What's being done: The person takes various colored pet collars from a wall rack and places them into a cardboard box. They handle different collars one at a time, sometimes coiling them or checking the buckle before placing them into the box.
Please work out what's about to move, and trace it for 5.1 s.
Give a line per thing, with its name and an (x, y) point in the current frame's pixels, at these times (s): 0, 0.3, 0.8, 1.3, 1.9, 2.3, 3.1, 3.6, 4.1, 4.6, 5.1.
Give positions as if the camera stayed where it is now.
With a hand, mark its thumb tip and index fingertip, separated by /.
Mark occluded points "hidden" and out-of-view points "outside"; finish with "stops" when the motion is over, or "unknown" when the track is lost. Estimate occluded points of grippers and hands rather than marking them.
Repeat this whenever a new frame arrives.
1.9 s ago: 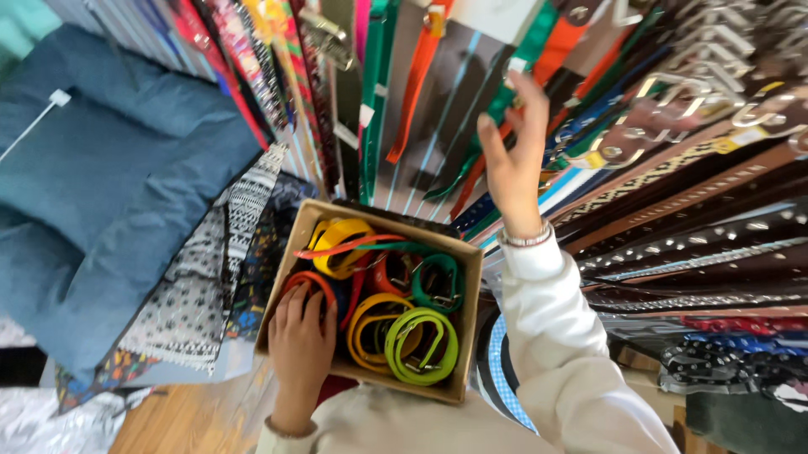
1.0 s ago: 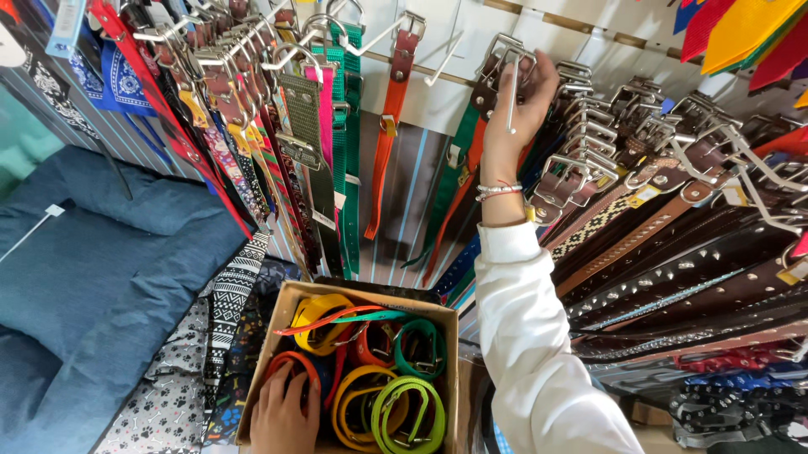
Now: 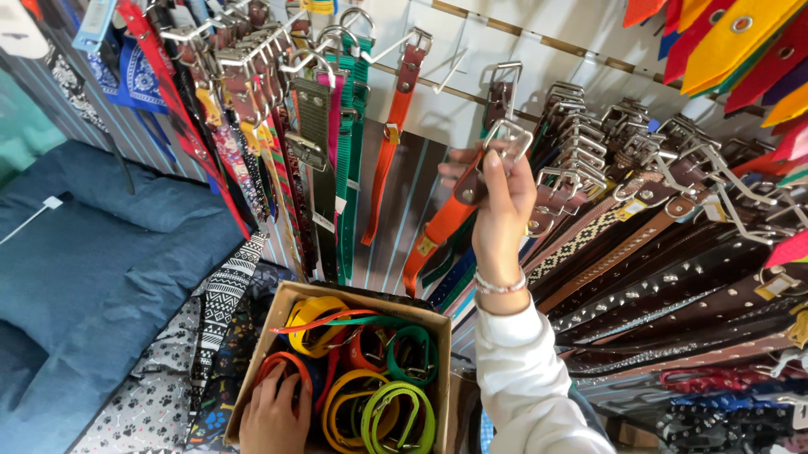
wide orange collar with brown leather buckle end: (442, 224) (409, 290) (369, 329) (360, 331) (320, 386) (335, 395) (387, 346) (419, 372) (397, 363) (410, 341) (402, 341)
left hand: (310, 382)/(297, 376) (330, 381)/(304, 363) (356, 338)/(366, 355) (367, 350)/(372, 354) (363, 395)/(371, 382) (357, 394)/(365, 367) (341, 382)/(363, 389) (366, 390)/(372, 394) (375, 358)/(385, 341) (384, 387)/(384, 372) (391, 418)/(395, 370)
right hand: (493, 155)/(486, 142) (450, 224)/(438, 210) (385, 346)/(352, 362) (375, 374)/(367, 393) (392, 347)/(363, 359) (388, 339)/(381, 338) (418, 291)/(396, 305) (453, 337)/(452, 391) (397, 371)/(404, 401) (400, 345)/(414, 358) (388, 343)/(408, 333)

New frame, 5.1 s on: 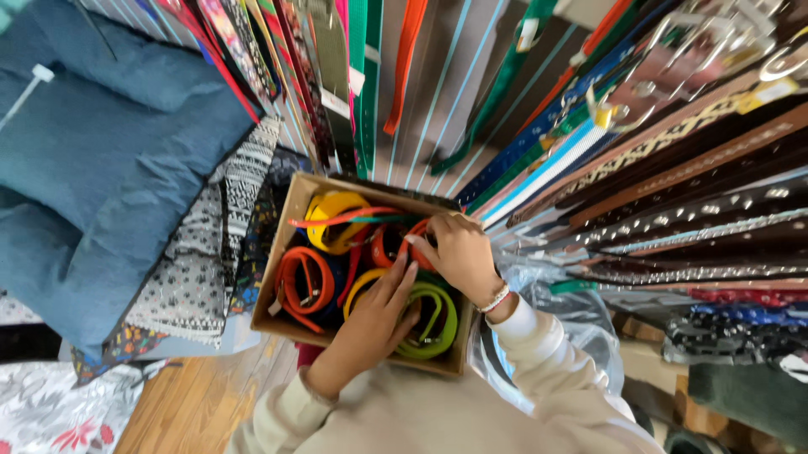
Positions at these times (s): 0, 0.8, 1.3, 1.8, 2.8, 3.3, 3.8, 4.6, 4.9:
wide orange collar with brown leather buckle end: (427, 242) (445, 245) stops
orange collar with brown leather buckle end: (408, 44) (408, 44) outside outside (394, 227) (415, 208) (459, 245) (431, 258) (424, 278)
left hand: (412, 315)/(418, 271) (395, 291)/(406, 273) unknown
right hand: (411, 242)/(433, 232) outside outside outside (437, 229)/(414, 219) (420, 249)/(413, 282) (440, 207)/(415, 237) (474, 223)/(446, 270) (435, 256)/(435, 292)

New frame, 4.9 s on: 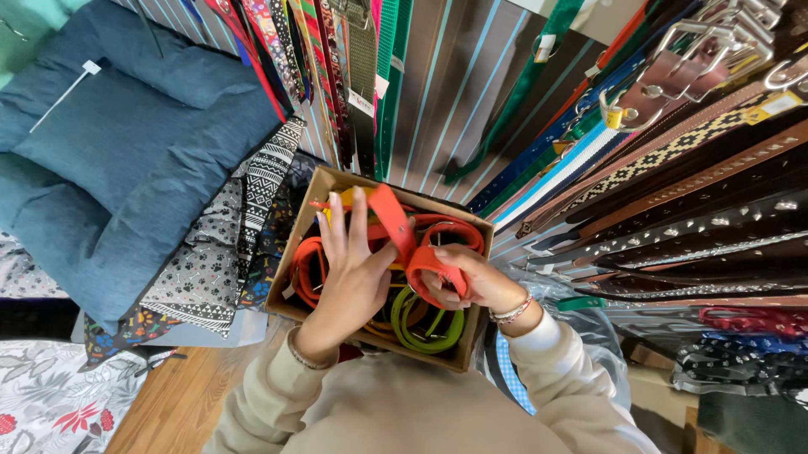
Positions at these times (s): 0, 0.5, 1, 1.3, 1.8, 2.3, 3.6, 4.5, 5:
orange collar with brown leather buckle end: (429, 267) (393, 275) (385, 277) (376, 292) (384, 289) (397, 302) stops
green collar with brown leather buckle end: (538, 57) (538, 57) (538, 57) (538, 57) (538, 57) (538, 57) (522, 32) (506, 106) (494, 131)
left hand: (386, 262)/(409, 239) (357, 292)/(379, 259) (349, 314)/(367, 286) (340, 311)/(352, 294) (356, 297)/(370, 260) (373, 295)/(371, 257) (383, 291)/(369, 254) (370, 290)/(362, 257) (371, 292)/(365, 256)
right hand: (441, 247)/(439, 283) (410, 258)/(407, 294) (376, 320)/(396, 302) (384, 336)/(388, 319) (389, 333)/(383, 319) (470, 124)/(487, 82) outside (571, 28)/outside (569, 56)/(586, 0)

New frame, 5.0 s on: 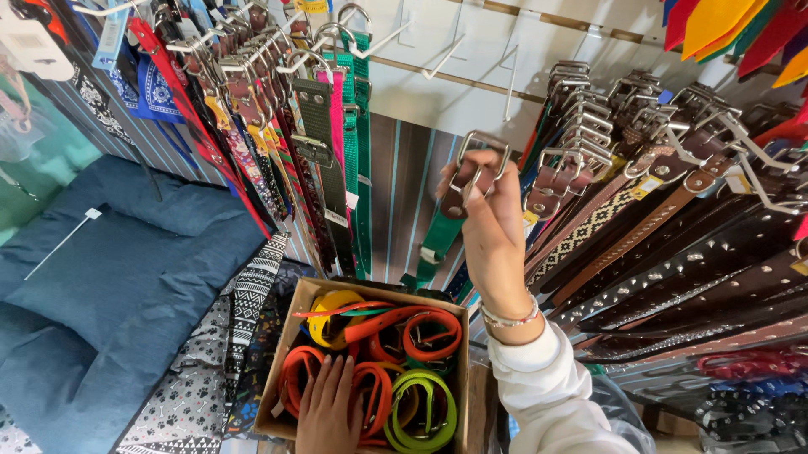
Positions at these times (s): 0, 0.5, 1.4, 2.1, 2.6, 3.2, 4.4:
green collar with brown leather buckle end: (438, 240) (412, 329) (414, 330) (387, 324) (375, 332) (337, 388) (406, 349)
left hand: (361, 396)/(351, 359) (381, 358)/(403, 353) (412, 347)/(417, 347) (402, 365)/(404, 355) (396, 385)/(401, 367) (353, 416)/(385, 398) (305, 387)/(357, 365)
right hand: (472, 190)/(473, 156) (405, 337)/(397, 305) (407, 390)/(403, 426) (430, 359)/(419, 373) (438, 394)/(434, 390) (424, 356)/(397, 371) (469, 316)/(448, 307)

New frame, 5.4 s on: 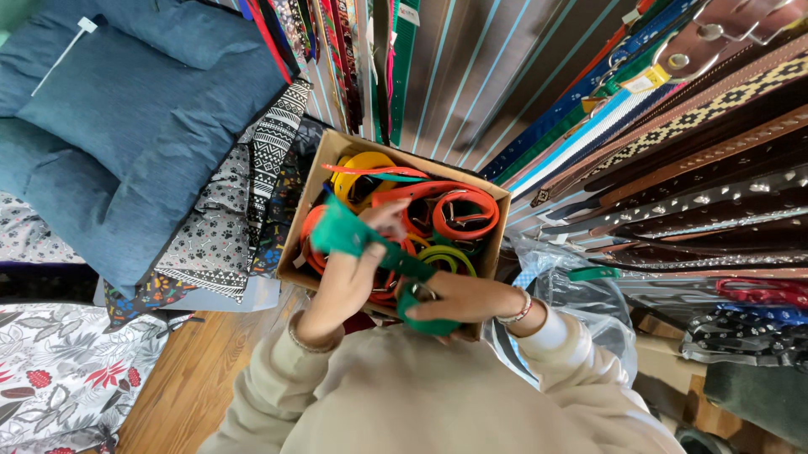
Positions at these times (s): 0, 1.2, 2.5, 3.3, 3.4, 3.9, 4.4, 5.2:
green collar with brown leather buckle end: (410, 280) (443, 219) (414, 177) (402, 198) (401, 203) (389, 202) stops
left hand: (376, 241)/(392, 219) (420, 241)/(439, 213) (380, 187)/(397, 152) (390, 226)/(387, 171) (387, 230)/(386, 175) (377, 189)/(374, 157) (364, 198)/(355, 198) (364, 215)/(351, 200)
right hand: (411, 311)/(432, 329) (429, 246)/(427, 198) (406, 218)/(397, 209) (410, 225)/(395, 195) (414, 229)/(394, 179) (409, 202)/(402, 154) (413, 201)/(385, 171) (409, 213)/(387, 183)

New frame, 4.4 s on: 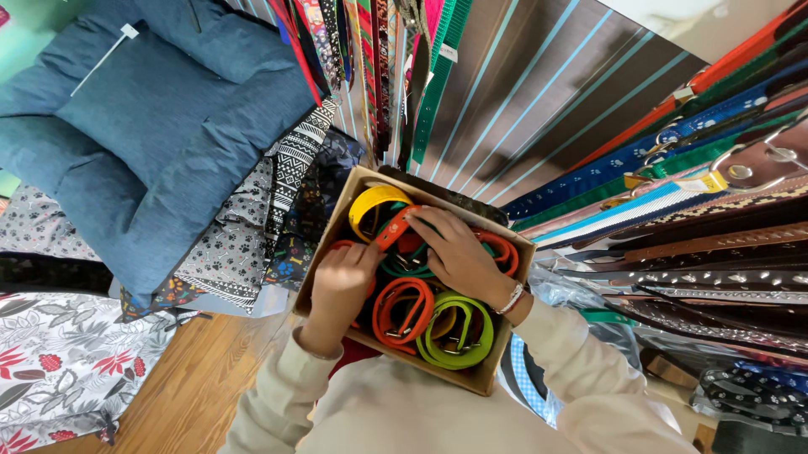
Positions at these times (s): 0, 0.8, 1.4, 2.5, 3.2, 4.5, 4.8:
thin orange collar with paw prints: (394, 228) (395, 225) (395, 221) (374, 223) stops
left hand: (385, 249)/(376, 248) (382, 258)/(370, 241) (424, 290)/(389, 235) (389, 385)/(399, 337) (307, 428)/(380, 389) outside/(370, 413) outside/(377, 402)
right hand: (434, 250)/(408, 219) (428, 260)/(408, 228) (425, 285)/(432, 241) (426, 394)/(417, 365) (497, 412)/(439, 387) (492, 414)/(433, 393) (496, 410)/(438, 387)

